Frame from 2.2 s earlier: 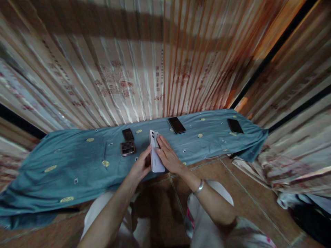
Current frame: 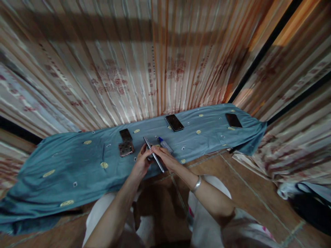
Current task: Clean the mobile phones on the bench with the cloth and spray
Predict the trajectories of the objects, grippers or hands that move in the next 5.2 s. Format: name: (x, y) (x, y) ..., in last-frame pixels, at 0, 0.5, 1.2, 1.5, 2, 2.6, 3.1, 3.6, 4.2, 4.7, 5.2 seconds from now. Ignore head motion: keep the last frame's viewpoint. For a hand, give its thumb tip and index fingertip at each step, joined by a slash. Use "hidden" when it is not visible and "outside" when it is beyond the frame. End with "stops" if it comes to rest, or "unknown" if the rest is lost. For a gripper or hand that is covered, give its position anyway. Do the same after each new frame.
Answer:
silver-backed smartphone: (154, 155) (140, 150) (138, 149) (137, 149) (137, 148) (140, 149) (137, 149) (141, 151) (148, 156) (154, 161) (154, 164)
small grey cloth: hidden (150, 163) (148, 168) (149, 168) (150, 164) (146, 154) (144, 157) (144, 156) (148, 147) (148, 141) (146, 144)
left hand: (154, 149)/(151, 145) (138, 144)/(137, 145) (141, 146)/(132, 139) (144, 148)/(127, 136) (145, 146)/(129, 133) (147, 145)/(135, 138) (135, 143)/(133, 144) (137, 143)/(142, 142) (147, 149)/(150, 147) (155, 156)/(153, 145) (155, 157)/(153, 149)
right hand: (151, 147)/(146, 152) (151, 149)/(145, 158) (146, 158)/(144, 164) (146, 160)/(147, 165) (147, 161)/(153, 165) (151, 158)/(144, 153) (152, 165)/(143, 157) (150, 166)/(141, 157) (151, 156)/(143, 149) (156, 153)/(146, 143) (154, 153)/(145, 144)

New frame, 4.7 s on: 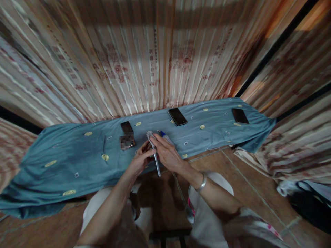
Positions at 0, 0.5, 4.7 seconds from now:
silver-backed smartphone: (156, 156) (155, 158) (154, 144)
small grey cloth: (150, 135) (148, 138) (164, 155)
left hand: (157, 150)/(155, 139) (157, 152)/(155, 143) (151, 134)/(139, 127)
right hand: (158, 148)/(148, 137) (156, 147)/(147, 137) (160, 154)/(167, 158)

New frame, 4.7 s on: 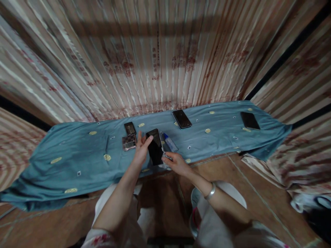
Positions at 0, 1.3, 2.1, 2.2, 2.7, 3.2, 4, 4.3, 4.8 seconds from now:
silver-backed smartphone: (156, 147) (183, 125) (183, 119) stops
small grey cloth: (166, 158) (191, 138) (190, 133) (190, 133) (190, 129) (193, 128) (153, 144) (146, 154) (141, 152)
clear spray bottle with blue cap: (170, 143) (170, 143) (170, 143) (170, 143) (170, 143) (170, 143) (169, 141) (169, 140) (162, 148)
left hand: (153, 136)/(142, 129) (182, 136)/(180, 132) (184, 129)/(181, 127) (184, 129)/(181, 127) (185, 129)/(182, 126) (180, 134)/(178, 132) (151, 146)/(151, 147) (142, 148)/(143, 151) (140, 150)/(140, 151)
right hand: (162, 157)/(169, 163) (192, 130)/(191, 133) (190, 128)/(191, 128) (191, 127)/(191, 128) (192, 129)/(190, 127) (195, 129)/(192, 125) unknown

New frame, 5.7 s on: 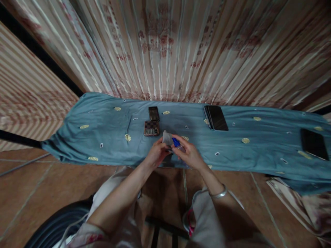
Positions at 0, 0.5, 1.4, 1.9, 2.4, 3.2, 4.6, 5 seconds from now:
small grey cloth: (167, 139) (168, 141) (169, 144) (170, 141) (175, 138) (176, 135) (168, 138) (168, 138)
clear spray bottle with blue cap: (180, 147) (179, 148) (196, 144) stops
square checkered flip phone: (152, 128) (152, 128) (152, 128) (152, 128) (152, 128) (154, 133) (166, 140) (166, 143)
left hand: (169, 148)/(172, 140) (167, 141)/(171, 136) (164, 140)/(168, 136) (163, 139)/(164, 131) (157, 137)/(146, 117) (159, 140)/(151, 125) (176, 149)/(155, 122) (179, 156)/(160, 123)
right hand: (173, 149)/(170, 136) (173, 149)/(169, 139) (178, 138)/(169, 140) (174, 141)/(173, 139) (180, 136)/(179, 135) (181, 134)/(180, 133) (177, 146)/(169, 136) (169, 151)/(167, 135)

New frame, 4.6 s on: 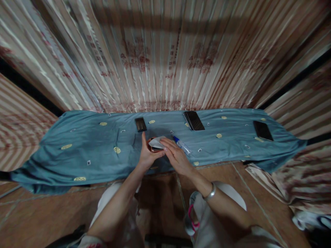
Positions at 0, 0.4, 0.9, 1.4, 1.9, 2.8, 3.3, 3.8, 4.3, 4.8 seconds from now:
small grey cloth: (157, 143) (157, 143) (154, 144) (153, 147) (154, 148) (154, 148) (156, 149) (156, 146) (158, 143) (161, 148)
left hand: (164, 152)/(143, 131) (169, 157)/(148, 132) unknown
right hand: (165, 148)/(157, 142) (159, 155)/(155, 141) (156, 160)/(151, 145) (156, 163)/(152, 146) (156, 157)/(153, 146) (154, 163)/(148, 152) (158, 161)/(155, 146) (158, 156)/(155, 141) (161, 147)/(157, 142) (162, 146)/(156, 144)

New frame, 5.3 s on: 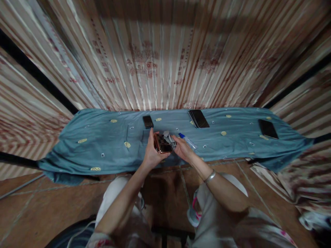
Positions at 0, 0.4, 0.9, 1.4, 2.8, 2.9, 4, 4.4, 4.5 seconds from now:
small grey cloth: (170, 140) (165, 136) (169, 138) (166, 137) (165, 138) (163, 138) (156, 145) (159, 141) (156, 145)
square checkered flip phone: (162, 144) (161, 144) (159, 141) (162, 147) (160, 145) (157, 144) (152, 143) (155, 145) (158, 148)
right hand: (171, 135)/(166, 138) (167, 137)/(164, 136) (167, 136)/(166, 136) (168, 138)/(164, 134) (168, 141)/(164, 135) (166, 144)/(163, 136) (159, 156)/(153, 147) (162, 150)/(158, 139) (160, 151)/(154, 141)

